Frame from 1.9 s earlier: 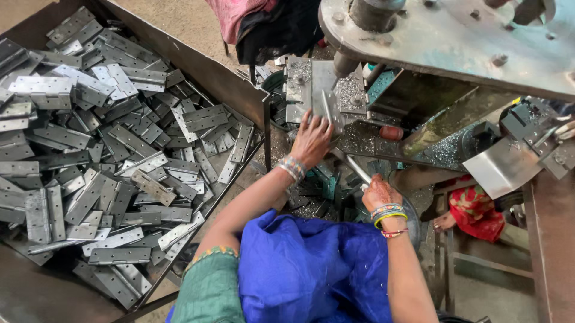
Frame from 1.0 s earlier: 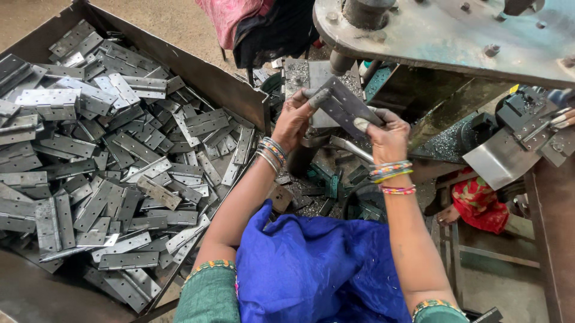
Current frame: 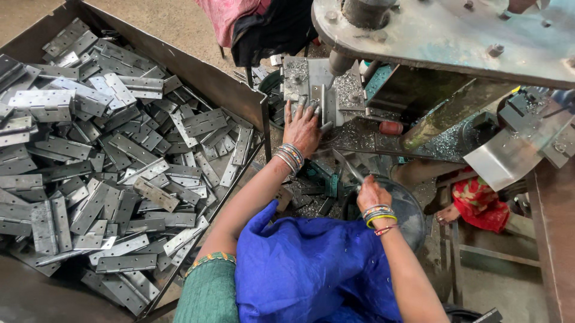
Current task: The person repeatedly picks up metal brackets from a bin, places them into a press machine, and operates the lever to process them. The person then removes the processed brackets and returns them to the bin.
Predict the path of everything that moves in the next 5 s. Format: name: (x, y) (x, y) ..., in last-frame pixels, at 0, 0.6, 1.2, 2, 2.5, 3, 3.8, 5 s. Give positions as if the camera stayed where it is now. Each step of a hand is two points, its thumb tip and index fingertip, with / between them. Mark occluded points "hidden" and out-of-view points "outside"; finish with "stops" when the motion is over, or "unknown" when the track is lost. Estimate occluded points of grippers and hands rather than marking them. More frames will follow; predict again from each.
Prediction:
steel press lever handle: (352, 169) (354, 170) (342, 179) (342, 179) (352, 172) (353, 180) (366, 165) (367, 158)
steel hinge bracket: (323, 105) (320, 102) (320, 93) (323, 83) (321, 74) (319, 68) stops
steel hinge bracket: (205, 123) (205, 123) (205, 123) (205, 123) (205, 123) (205, 123) (208, 122) (327, 123)
left hand: (325, 128)/(317, 111) (320, 124)/(315, 110) (323, 128)/(315, 111) (329, 123)/(317, 97) (329, 112)/(316, 87) (292, 123)/(284, 98) (201, 121)/(195, 130) (284, 120)/(280, 116)
right hand: (363, 185)/(370, 181) (366, 189)/(371, 185) (347, 199)/(353, 192) (346, 199)/(354, 191) (367, 194)/(372, 188) (357, 197)/(363, 197) (380, 185)/(390, 175) (330, 143)/(323, 131)

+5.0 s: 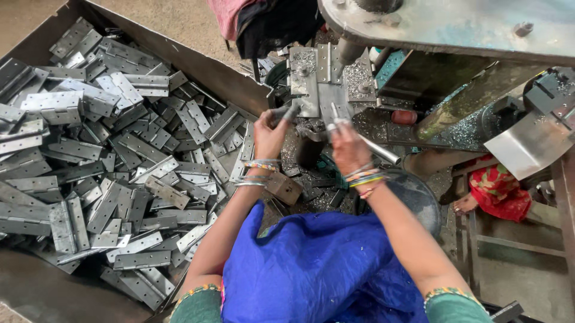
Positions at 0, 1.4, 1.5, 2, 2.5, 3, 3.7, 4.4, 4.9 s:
steel press lever handle: (379, 150) (353, 172) (354, 173) (366, 162) (357, 173) (353, 174) (358, 168) (370, 161) (368, 158)
steel hinge bracket: (336, 115) (330, 93) (331, 93) (330, 85) (330, 83) (331, 72) (331, 62) (335, 105) (375, 133)
left hand: (291, 113)/(288, 109) (333, 120)/(326, 96) (334, 118)/(325, 98) (335, 107)/(326, 95) (335, 123)/(326, 98) (343, 110)/(327, 84) (343, 95)/(324, 75) (337, 137)/(337, 115) (372, 140)/(374, 133)
right hand: (340, 136)/(332, 123) (358, 189)/(367, 181) (355, 189)/(365, 181) (380, 177)/(386, 172) (364, 194)/(371, 184) (362, 193)/(371, 182) (372, 190)/(379, 181) (381, 178)/(388, 170) (384, 170)/(412, 133)

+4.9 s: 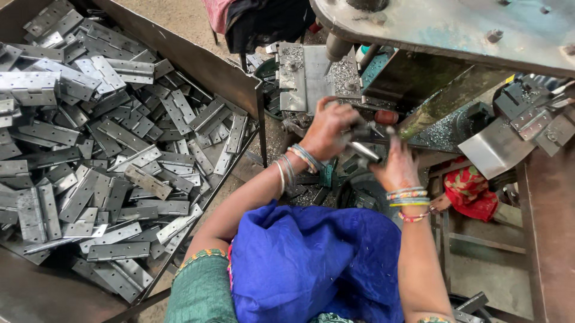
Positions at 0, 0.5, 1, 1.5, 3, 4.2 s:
steel press lever handle: (362, 151) (362, 151) (349, 158) (343, 161) (350, 157) (337, 170)
steel hinge bracket: (359, 128) (344, 88) (321, 101) (320, 90) (319, 70) (319, 58)
left hand: (356, 136)/(358, 129) (312, 90)/(301, 80) (322, 129)/(314, 105) (320, 119)/(312, 98) (327, 110)/(314, 84) (332, 96)/(316, 79)
right hand: (366, 167)/(394, 131) (358, 106)/(358, 97) (348, 145)/(352, 123) (351, 183)/(359, 172) (369, 179)/(374, 174) (340, 188)/(349, 179)

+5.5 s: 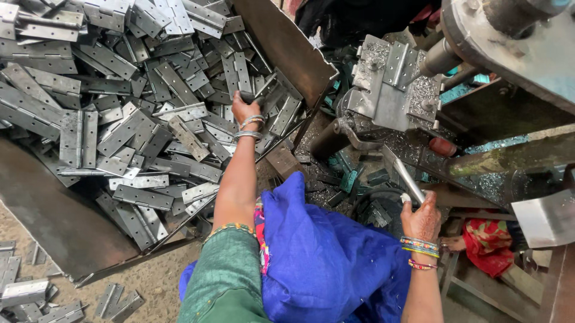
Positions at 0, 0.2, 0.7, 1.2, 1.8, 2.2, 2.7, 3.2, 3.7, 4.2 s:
steel press lever handle: (406, 179) (403, 174) (411, 187) (411, 187) (394, 175) (369, 185) (385, 180) (383, 183) (367, 186) (385, 180)
steel hinge bracket: (261, 90) (259, 88) (347, 152) (382, 115) (384, 103) (385, 98) (386, 87) (388, 86) (393, 77) (394, 65)
left hand: (258, 93)/(244, 87) (250, 84)/(243, 81) (336, 123)/(335, 117) (355, 123)/(356, 111) (373, 127)/(375, 100) (366, 126)/(372, 101) (374, 114)/(375, 91) (373, 126)/(374, 97) (378, 123)/(375, 94) (385, 110)/(379, 78)
right hand: (407, 200)/(425, 193) (400, 199)/(421, 184) (369, 171)/(361, 152) (374, 138)/(373, 119) (391, 189)/(401, 186) (366, 201)/(376, 192) (387, 191)/(384, 200) (387, 205)/(393, 202) (362, 203)/(373, 198) (376, 205)/(398, 196)

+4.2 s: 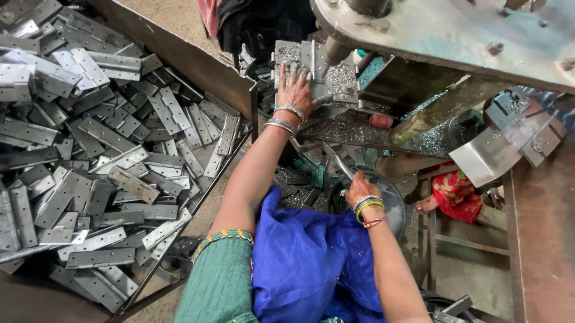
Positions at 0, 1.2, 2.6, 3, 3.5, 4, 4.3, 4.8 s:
steel press lever handle: (341, 165) (349, 161) (354, 157) (354, 157) (338, 162) (329, 175) (344, 163) (329, 173)
steel hinge bracket: (313, 61) (344, 121) (316, 112) (314, 102) (315, 94) (314, 93) (313, 87) (314, 82)
left hand: (321, 102)/(306, 75) (334, 132)/(339, 129) (303, 119)/(299, 112) (308, 122)/(307, 108) (321, 116)/(310, 100) (314, 120)/(307, 101) (312, 113)/(308, 95) (313, 115)/(308, 93)
right hand: (342, 190)/(359, 177) (351, 179)/(375, 149) (312, 134)/(310, 123) (310, 129)/(308, 110) (349, 180)/(354, 177) (332, 187)/(343, 177) (355, 179)/(359, 174) (332, 191)/(339, 186)

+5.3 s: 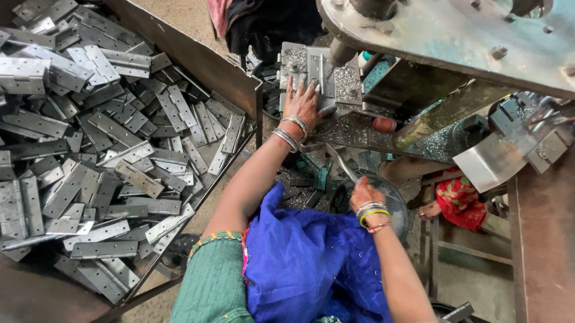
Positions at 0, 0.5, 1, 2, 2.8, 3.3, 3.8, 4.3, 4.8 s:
steel press lever handle: (344, 165) (338, 168) (336, 170) (347, 173) (357, 161) (357, 162) (355, 137) stops
steel hinge bracket: (321, 75) (321, 73) (322, 71) (319, 62) stops
steel hinge bracket: hidden hidden hidden hidden hidden (118, 130) (232, 113) (297, 148) (309, 155)
left hand: (327, 110)/(315, 86) (323, 117)/(314, 92) (323, 115)/(314, 91) (283, 117)/(273, 97) (158, 149)/(129, 140) (125, 132)/(117, 132) (203, 104)/(207, 104) (285, 134)/(289, 134) (299, 144)/(300, 137)
right hand: (355, 181)/(360, 180) (343, 184)/(352, 173) (335, 199)/(352, 183) (342, 195)/(360, 188) (361, 178)/(377, 172) (364, 178)/(377, 173) (298, 173)/(311, 149) (301, 182)/(309, 165) (323, 178)/(315, 171)

